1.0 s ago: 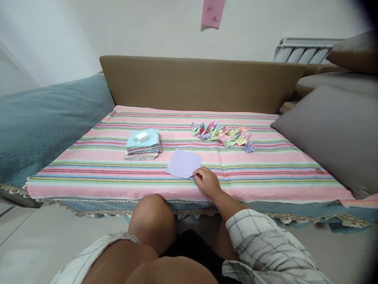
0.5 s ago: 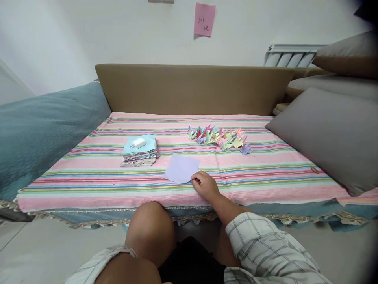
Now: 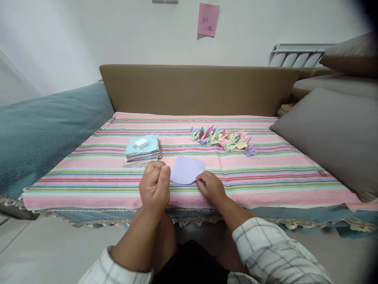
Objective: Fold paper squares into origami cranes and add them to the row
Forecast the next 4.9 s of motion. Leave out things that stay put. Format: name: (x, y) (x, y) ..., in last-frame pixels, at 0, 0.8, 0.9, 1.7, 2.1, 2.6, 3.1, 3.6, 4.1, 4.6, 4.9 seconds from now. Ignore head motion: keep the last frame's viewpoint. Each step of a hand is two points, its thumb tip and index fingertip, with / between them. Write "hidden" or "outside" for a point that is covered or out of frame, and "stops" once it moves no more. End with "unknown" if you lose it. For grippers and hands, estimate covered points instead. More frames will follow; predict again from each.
lavender paper square: (187, 170) (190, 177) (190, 177) (188, 169) (187, 167) (189, 167) (189, 169) (189, 168) (189, 169) (192, 174) (193, 171)
left hand: (166, 169)/(168, 180) (183, 189)/(186, 177) (183, 189)/(184, 177) (174, 172)/(170, 174) (197, 195)/(198, 178) (200, 198)/(199, 179) (192, 197)/(190, 178) (178, 176)/(172, 167) (173, 176)/(174, 173) (185, 191)/(185, 178) (191, 201)/(190, 183)
right hand: (199, 181)/(196, 181) (202, 186)/(196, 175) (204, 185)/(198, 175) (205, 171)/(208, 175) (204, 171)/(208, 174) (198, 171)/(204, 167) (209, 172)/(209, 166) (207, 172)/(206, 168) (207, 175)/(205, 173) (211, 174)/(206, 174) (212, 175)/(208, 175)

